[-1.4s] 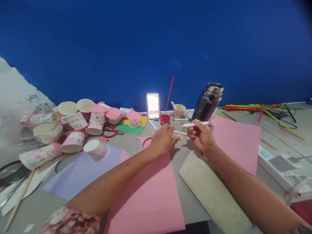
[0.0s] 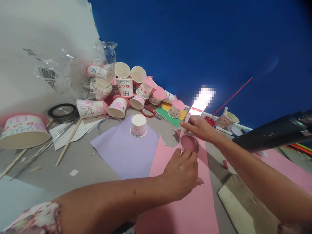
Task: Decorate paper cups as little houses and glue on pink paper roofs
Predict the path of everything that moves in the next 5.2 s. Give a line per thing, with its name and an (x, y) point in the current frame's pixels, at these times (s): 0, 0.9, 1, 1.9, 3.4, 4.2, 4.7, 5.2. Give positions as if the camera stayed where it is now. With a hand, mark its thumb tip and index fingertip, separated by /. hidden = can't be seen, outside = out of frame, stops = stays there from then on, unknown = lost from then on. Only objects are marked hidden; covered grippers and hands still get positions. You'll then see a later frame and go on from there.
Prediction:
white marker with pink end: (185, 125) (206, 130) (211, 135) (206, 163) (194, 128) (217, 141) (207, 143) (207, 142)
thin tape ring: (189, 143) (190, 144) (190, 144) (195, 147) (188, 144) (192, 143) (187, 143) (187, 142)
left hand: (205, 182)/(193, 164) (203, 180)/(192, 161) (203, 179)/(192, 161) (184, 156)/(199, 137) (196, 175)/(190, 157) (187, 152)/(190, 137) (186, 149)/(188, 133) (187, 147)/(189, 134)
right hand: (181, 122)/(187, 128) (202, 128)/(205, 137) (207, 133)/(209, 142) (200, 161)/(197, 163) (188, 128)/(196, 136) (210, 143)/(207, 138) (208, 150)/(201, 139) (208, 150)/(201, 138)

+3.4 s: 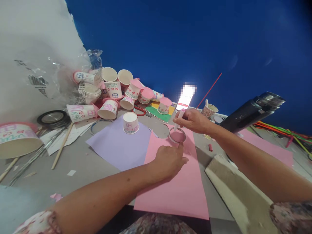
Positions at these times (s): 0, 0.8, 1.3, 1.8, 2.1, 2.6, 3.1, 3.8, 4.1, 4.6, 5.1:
white marker with pink end: (179, 119) (201, 129) (194, 132) (194, 132) (194, 132) (194, 132) (198, 132) (179, 122) (171, 129) (170, 120) (197, 118)
thin tape ring: (177, 135) (182, 132) (182, 133) (182, 133) (182, 133) (183, 134) (184, 132) (179, 134) (178, 136) (179, 133) (180, 132)
left hand: (186, 160)/(180, 146) (177, 141)/(178, 128) (176, 140)/(176, 126) (176, 138)/(178, 127) (177, 139)/(178, 127) (178, 139)/(177, 126) (195, 165)/(190, 148) (197, 172)/(188, 151) (197, 171)/(188, 151) (197, 172)/(187, 151) (183, 150)/(183, 144)
right hand: (173, 119)/(181, 126) (196, 132)/(193, 128) (195, 138)/(188, 130) (195, 138)/(188, 129) (195, 137)/(188, 129) (196, 137)/(188, 129) (195, 133)/(190, 130) (174, 121)/(178, 126) (166, 128)/(173, 131) (167, 117)/(172, 120) (193, 114)/(195, 120)

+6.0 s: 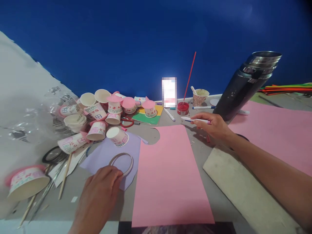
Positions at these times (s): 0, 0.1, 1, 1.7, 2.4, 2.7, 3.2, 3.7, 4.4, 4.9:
white marker with pink end: (196, 120) (194, 120) (204, 105) (192, 125) (191, 126) (201, 124) stops
pink marker cap: (208, 138) (208, 138) hidden (177, 125) (183, 125) hidden hidden hidden hidden hidden
pink paper sheet with round cutout: (170, 172) (170, 172) (170, 172) (170, 172) (170, 172) (172, 171) (165, 189) (166, 161) (167, 138) (170, 149)
black-handled scissors: (241, 138) (241, 138) (241, 138) (241, 138) (241, 138) (241, 138) (241, 138) (241, 138) (234, 135) (229, 133)
left hand: (120, 175)/(122, 176) (124, 176)/(125, 171) (209, 140)/(210, 144) (180, 126)/(178, 129) (175, 147)/(174, 130) (156, 221)/(174, 188) (136, 196)/(158, 195) unknown
right hand: (193, 122)/(191, 120) (194, 121)/(191, 119) (207, 109)/(204, 106) (195, 126)/(191, 127) (195, 126)/(193, 128) (190, 130)/(188, 130) (192, 120)/(192, 128) (194, 124)/(181, 125) (193, 121)/(199, 126) (234, 143)/(242, 143)

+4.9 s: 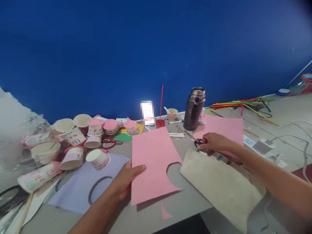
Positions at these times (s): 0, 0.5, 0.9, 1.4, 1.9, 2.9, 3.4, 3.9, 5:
pink paper sheet with round cutout: (152, 162) (143, 165) (139, 149) (142, 152) (142, 152) stops
black-handled scissors: (196, 140) (197, 142) (183, 149) (172, 151) (168, 156) (167, 157) (168, 158) (168, 160) (169, 162)
left hand: (149, 167)/(148, 162) (136, 166)/(135, 156) (131, 148)/(127, 138) (133, 152)/(133, 144) (135, 151)/(134, 144) (136, 152)/(135, 147) (135, 152)/(133, 146) (134, 153)/(132, 146) (134, 154)/(133, 150)
right hand: (199, 147)/(204, 146) (198, 143)/(202, 145) (187, 155)/(185, 160) (174, 152)/(177, 164) (169, 158)/(175, 170) (166, 158)/(175, 171) (167, 161)/(178, 172) (167, 165)/(178, 172) (169, 167)/(178, 174)

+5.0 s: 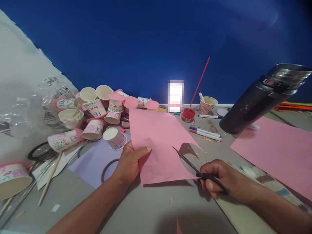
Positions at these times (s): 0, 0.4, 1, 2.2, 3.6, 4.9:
pink paper sheet with round cutout: (160, 146) (160, 147) (161, 147) (162, 151) (164, 155) (164, 158)
black-handled scissors: (200, 174) (200, 174) (201, 176) (200, 179) (200, 183) (200, 184)
left hand: (154, 147)/(152, 140) (154, 148)/(153, 141) (155, 150)/(153, 143) (156, 154)/(157, 143) (156, 158)/(159, 147) (158, 162)/(162, 151)
right hand: (202, 185)/(208, 192) (203, 184)/(210, 192) (202, 187)/(211, 194) (203, 193)/(212, 197) (200, 203)/(215, 201) (200, 206)/(215, 204)

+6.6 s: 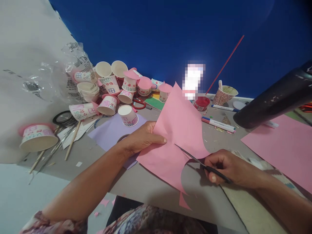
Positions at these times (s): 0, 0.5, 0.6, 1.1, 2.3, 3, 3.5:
pink paper sheet with round cutout: (175, 138) (164, 140) (163, 144) (188, 134) (186, 120) (187, 119) (190, 119)
black-handled scissors: (205, 166) (207, 165) (218, 172) (216, 164) (203, 147) (204, 149) (205, 149)
left hand: (169, 144)/(170, 138) (164, 137)/(168, 126) (167, 139)/(170, 127) (183, 131)/(184, 124) (179, 125)/(173, 116) (178, 125)/(174, 117) (178, 126)/(176, 117)
right hand: (203, 179)/(219, 180) (207, 182)/(222, 186) (221, 193)/(240, 199) (211, 175)/(233, 187) (199, 153)/(209, 164) (199, 157)/(206, 166) (201, 157)/(213, 166)

